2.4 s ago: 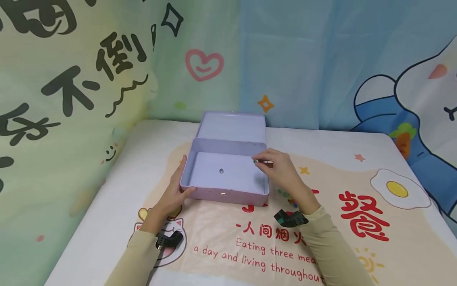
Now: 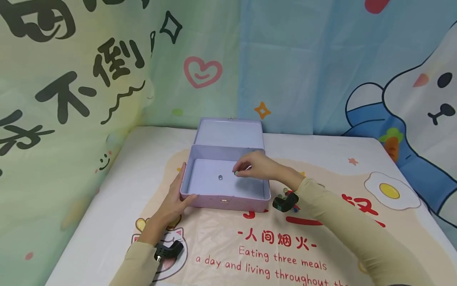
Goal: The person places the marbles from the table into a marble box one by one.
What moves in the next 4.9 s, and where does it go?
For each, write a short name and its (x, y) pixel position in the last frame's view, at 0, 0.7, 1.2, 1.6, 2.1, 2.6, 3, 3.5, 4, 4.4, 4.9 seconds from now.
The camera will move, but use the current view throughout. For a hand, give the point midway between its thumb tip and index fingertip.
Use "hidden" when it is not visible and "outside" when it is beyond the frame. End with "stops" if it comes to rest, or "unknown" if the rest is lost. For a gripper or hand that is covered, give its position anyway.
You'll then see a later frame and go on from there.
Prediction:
dark green glass marble: (236, 173) (228, 166) (226, 163) (228, 167) (230, 171) stops
right hand: (241, 173) (233, 166) (231, 163) (232, 167) (233, 171) stops

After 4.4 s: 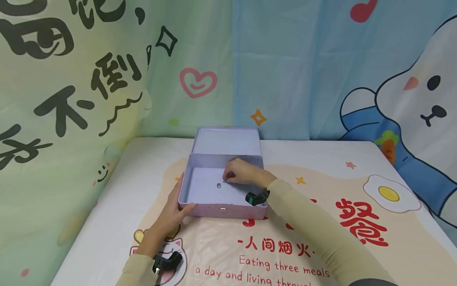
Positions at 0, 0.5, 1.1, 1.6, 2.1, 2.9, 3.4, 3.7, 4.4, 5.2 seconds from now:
right hand: (231, 179) (232, 178) (229, 172) (232, 165) (249, 167) (291, 190) (300, 200) (298, 203) (296, 205) (295, 205)

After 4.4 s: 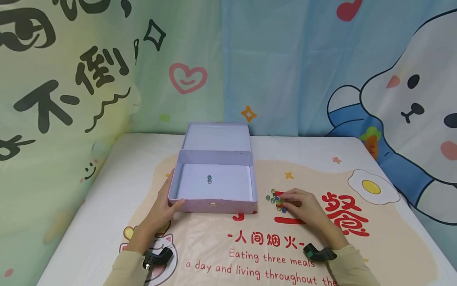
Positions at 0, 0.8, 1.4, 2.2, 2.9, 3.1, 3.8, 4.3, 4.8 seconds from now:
yellow-green glass marble: (281, 201) (281, 200) (282, 200) (283, 195) (277, 187) (275, 184) (266, 178) (257, 174) (251, 170)
right hand: (284, 200) (283, 200) (285, 200) (287, 193) (282, 186) (280, 184) (272, 178) (263, 175) (257, 170)

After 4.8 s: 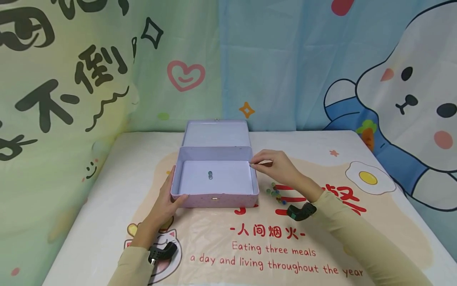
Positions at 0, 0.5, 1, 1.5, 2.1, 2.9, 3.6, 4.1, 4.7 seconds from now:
yellow-green glass marble: (251, 164) (244, 160) (237, 154) (223, 152) (216, 148) (213, 156) (214, 168) stops
right hand: (257, 165) (250, 162) (243, 156) (230, 154) (222, 150) (219, 157) (220, 167) stops

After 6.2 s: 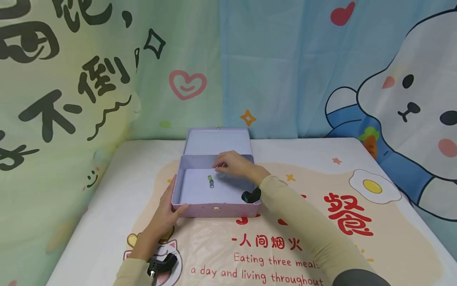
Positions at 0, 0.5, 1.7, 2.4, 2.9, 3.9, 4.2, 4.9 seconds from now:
blue glass marble: hidden hidden (287, 212) (287, 212) (287, 212) (287, 211) (287, 210) (293, 200)
right hand: (221, 169) (228, 162) (287, 183) (294, 203) (291, 208) (290, 209) (290, 209) (295, 200)

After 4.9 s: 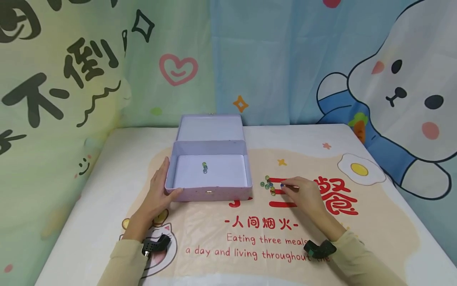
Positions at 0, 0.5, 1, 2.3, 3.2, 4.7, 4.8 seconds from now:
blue glass marble: (283, 185) (277, 173) (257, 157) (221, 144) (213, 151) (213, 164) (213, 164)
right hand: (285, 185) (280, 172) (262, 157) (227, 144) (218, 151) (219, 164) (219, 164)

